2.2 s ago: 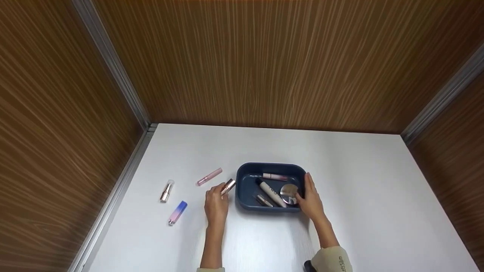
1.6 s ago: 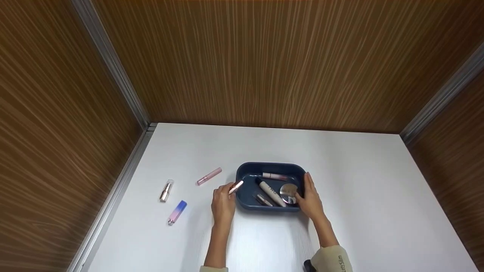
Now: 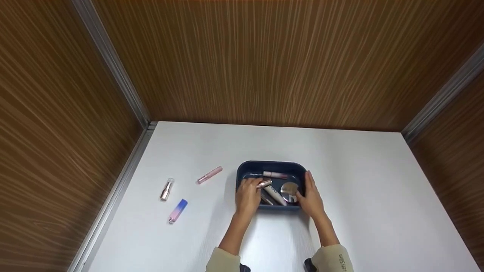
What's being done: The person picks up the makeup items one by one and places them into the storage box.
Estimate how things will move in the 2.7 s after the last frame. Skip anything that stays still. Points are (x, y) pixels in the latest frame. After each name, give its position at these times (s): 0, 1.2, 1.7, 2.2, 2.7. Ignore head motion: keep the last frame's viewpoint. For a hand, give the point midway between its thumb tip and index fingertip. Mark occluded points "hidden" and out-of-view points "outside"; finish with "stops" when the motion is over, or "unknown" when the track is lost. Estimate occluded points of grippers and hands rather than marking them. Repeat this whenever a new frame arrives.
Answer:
shiny rose-gold lipstick tube: (263, 184) (264, 192) (263, 192) (260, 190) (257, 192)

